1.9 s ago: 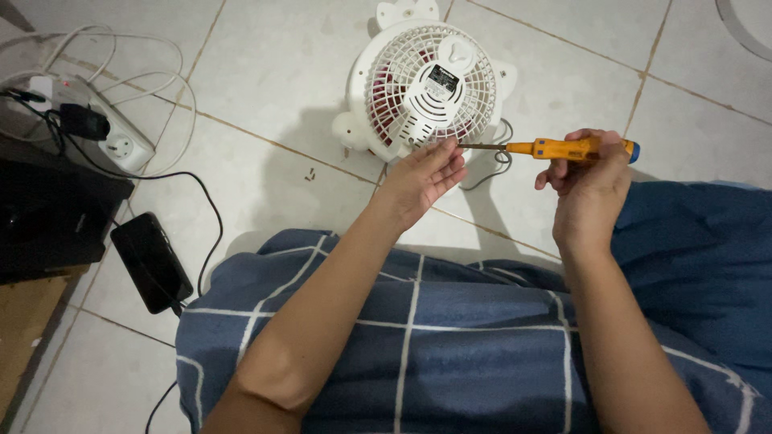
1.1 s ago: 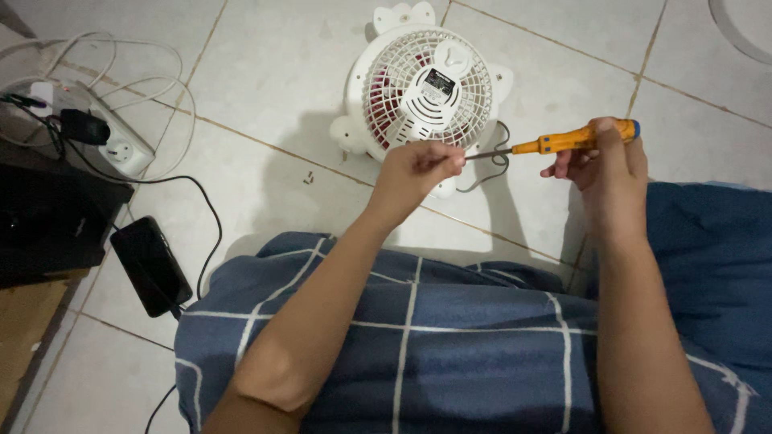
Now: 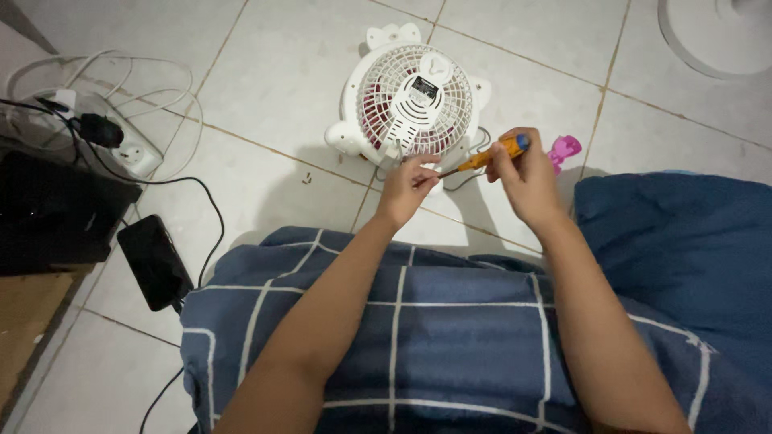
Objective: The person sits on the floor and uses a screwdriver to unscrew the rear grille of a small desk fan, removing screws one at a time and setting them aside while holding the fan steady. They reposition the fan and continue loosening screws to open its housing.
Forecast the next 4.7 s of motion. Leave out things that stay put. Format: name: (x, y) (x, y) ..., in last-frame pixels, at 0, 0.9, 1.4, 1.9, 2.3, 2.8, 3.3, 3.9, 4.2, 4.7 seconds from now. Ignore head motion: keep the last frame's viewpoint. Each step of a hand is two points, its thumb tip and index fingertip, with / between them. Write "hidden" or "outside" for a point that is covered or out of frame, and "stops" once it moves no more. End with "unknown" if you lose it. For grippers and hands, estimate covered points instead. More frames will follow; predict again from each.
orange screwdriver with blue cap: (486, 158) (460, 171) (454, 172) (447, 175) (447, 170) (450, 173) (451, 163) (456, 165) (455, 167) (447, 170)
left hand: (436, 181)/(437, 162) (428, 186)/(430, 172) (424, 186)/(428, 170) (422, 186)/(428, 168) (442, 185)/(443, 155) (454, 196)/(441, 153) (459, 184)/(453, 132) (455, 181)/(455, 122) (457, 186)/(454, 127) (451, 188)/(453, 127)
right hand: (496, 145)/(505, 139) (457, 173)/(470, 156) (447, 179)/(458, 159) (437, 184)/(448, 164) (438, 184)/(448, 161) (440, 177)/(461, 172) (449, 171)/(462, 158) (445, 169)/(471, 165) (451, 175)/(465, 163) (446, 180)/(457, 166)

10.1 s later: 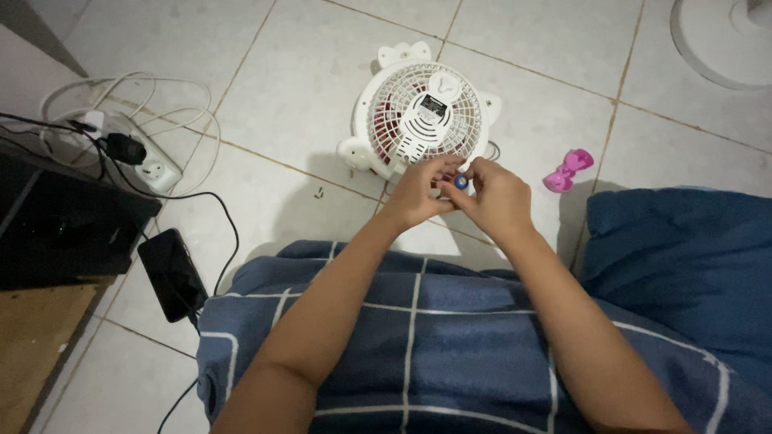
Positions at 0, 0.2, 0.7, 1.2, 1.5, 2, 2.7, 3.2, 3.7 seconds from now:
orange screwdriver with blue cap: (458, 183) (451, 186) (455, 189) (454, 187) (454, 192) (451, 192) (451, 184) (454, 182) (492, 158)
left hand: (459, 204)/(463, 161) (456, 203)/(459, 161) (453, 204)/(455, 184) (452, 200)/(451, 186) (456, 206)/(456, 188) (454, 208)/(450, 190) (451, 202)/(449, 189) (311, 144)/(313, 134) (319, 191)/(310, 194)
right hand: (441, 189)/(471, 186) (446, 200)/(461, 182) (447, 200)/(454, 174) (455, 203)/(449, 173) (452, 205)/(450, 179) (449, 207)/(449, 180) (446, 199)/(450, 173) (453, 186)/(458, 158) (501, 154)/(513, 131)

